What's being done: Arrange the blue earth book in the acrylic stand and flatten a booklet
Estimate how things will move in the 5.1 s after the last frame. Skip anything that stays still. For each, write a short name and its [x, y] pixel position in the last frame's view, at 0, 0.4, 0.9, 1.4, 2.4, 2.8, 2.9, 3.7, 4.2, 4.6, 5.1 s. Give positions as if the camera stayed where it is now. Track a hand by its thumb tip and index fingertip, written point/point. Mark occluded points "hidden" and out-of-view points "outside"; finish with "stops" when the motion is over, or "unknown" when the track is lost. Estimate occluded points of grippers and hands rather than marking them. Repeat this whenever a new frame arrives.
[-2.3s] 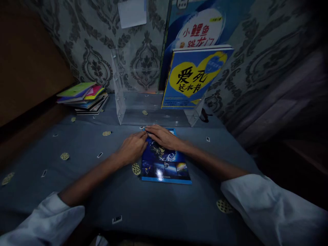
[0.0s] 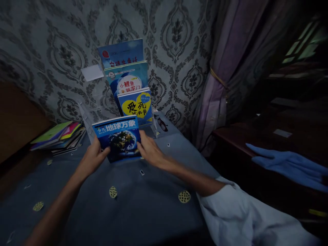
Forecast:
blue earth book: [120, 141] [134, 118] [140, 122] [139, 124] [140, 123] stops
left hand: [109, 143]/[106, 133] [121, 127]/[115, 114] [129, 128]/[124, 117] [126, 124]/[127, 124] [126, 121]/[124, 117] [125, 119]/[124, 117] [125, 119]/[124, 117] [126, 124]/[121, 118] [66, 138]/[66, 138] [51, 140]/[49, 140] [54, 139]/[52, 140]
right hand: [138, 142]/[134, 136] [148, 118]/[145, 113] [154, 121]/[150, 119] [152, 116]/[150, 113] [151, 111]/[147, 110] [153, 110]/[151, 104] [153, 110]/[152, 104] [153, 109]/[156, 99] [136, 140]/[125, 136] [132, 163]/[124, 164] [135, 162]/[127, 162]

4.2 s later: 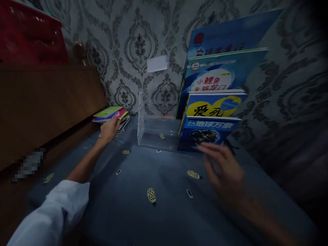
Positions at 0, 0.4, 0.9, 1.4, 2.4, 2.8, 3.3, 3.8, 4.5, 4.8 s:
green booklet with a girl on the cover: [108, 112] [111, 111] [111, 112] [107, 120] [122, 166] [133, 169] [171, 184] [183, 188] [190, 194] [191, 194]
left hand: [120, 121]/[119, 120] [107, 118]/[105, 117] [108, 118]/[107, 118] [104, 127]/[107, 116] [116, 160]/[116, 154] [127, 183]/[130, 164] [162, 201]/[169, 178] [166, 175]/[164, 161] [174, 177]/[173, 163] [174, 173]/[173, 162]
right hand: [205, 156]/[194, 147] [181, 177]/[171, 173] [182, 177]/[173, 171] [181, 176]/[173, 174] [178, 177]/[169, 175] [179, 177]/[170, 174] [185, 175]/[178, 168] [189, 175]/[183, 167] [197, 180]/[191, 171] [201, 178]/[193, 170]

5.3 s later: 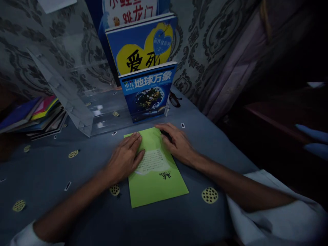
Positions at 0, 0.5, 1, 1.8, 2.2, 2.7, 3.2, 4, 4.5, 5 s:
left hand: [144, 150]/[144, 138] [158, 143]/[159, 131] [160, 142]/[162, 130] [175, 178]/[179, 165] [175, 186]/[180, 170] [131, 140]/[139, 137] [126, 139]/[131, 136] [126, 138]/[132, 136] [128, 141]/[131, 136] [133, 149]/[134, 137]
right hand: [163, 135]/[152, 127] [165, 133]/[155, 124] [164, 134]/[155, 125] [161, 135]/[154, 130] [160, 136]/[153, 132] [158, 138]/[153, 134] [134, 159]/[126, 155] [141, 154]/[132, 148] [156, 139]/[149, 134] [160, 136]/[152, 134]

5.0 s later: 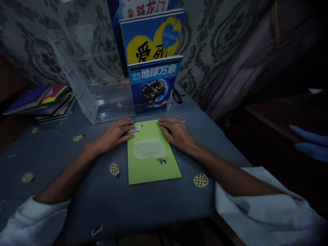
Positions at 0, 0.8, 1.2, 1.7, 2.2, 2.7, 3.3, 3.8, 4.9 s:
left hand: [135, 136]/[137, 126] [156, 128]/[162, 122] [158, 131]/[164, 123] [145, 141]/[151, 131] [142, 137]/[144, 128] [135, 137]/[134, 128] [155, 128]/[159, 121] [157, 129]/[163, 122] [165, 149]/[173, 141]
right hand: [161, 127]/[154, 125] [166, 126]/[158, 119] [164, 132]/[158, 127] [164, 134]/[156, 129] [163, 133]/[156, 128] [157, 136]/[152, 127] [158, 136]/[152, 126] [161, 137]/[153, 129] [175, 161]/[163, 149]

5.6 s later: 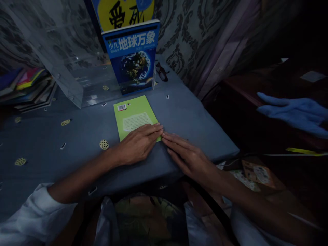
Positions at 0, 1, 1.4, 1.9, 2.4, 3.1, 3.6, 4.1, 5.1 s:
green booklet with a girl on the cover: [137, 122] [137, 122] [137, 122] [137, 122] [137, 122] [137, 122] [137, 122] [140, 133] [140, 124]
left hand: [157, 141]/[166, 132] [125, 170]/[133, 152] [122, 170]/[130, 154] [121, 167]/[127, 154] [120, 167]/[128, 152] [129, 166]/[134, 147] [137, 117]/[136, 105] [133, 121]/[132, 109] [108, 125]/[127, 123]
right hand: [169, 150]/[157, 139] [169, 155]/[157, 146] [138, 168]/[123, 156] [117, 147]/[109, 137] [113, 121]/[110, 110] [136, 114]/[135, 102] [144, 117]/[139, 107] [150, 148]/[144, 124] [155, 132]/[152, 133]

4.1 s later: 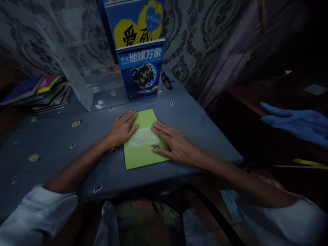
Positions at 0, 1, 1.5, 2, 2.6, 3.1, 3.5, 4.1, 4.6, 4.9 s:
green booklet with a girl on the cover: [145, 137] [145, 128] stops
left hand: [138, 125]/[138, 114] [116, 127]/[132, 127] [125, 135]/[120, 140] [128, 124]/[127, 114] [131, 117]/[132, 108] [148, 113]/[151, 105] [151, 110]/[155, 105] [151, 111]/[155, 104] [153, 114]/[159, 110] [155, 122]/[162, 117]
right hand: [153, 151]/[149, 128] [160, 136]/[156, 137] [155, 127]/[155, 120] [151, 120]/[149, 113] [151, 117]/[148, 109] [152, 117]/[148, 104] [152, 116]/[149, 102] [153, 116]/[150, 108] [157, 120]/[151, 113] [161, 127]/[153, 119]

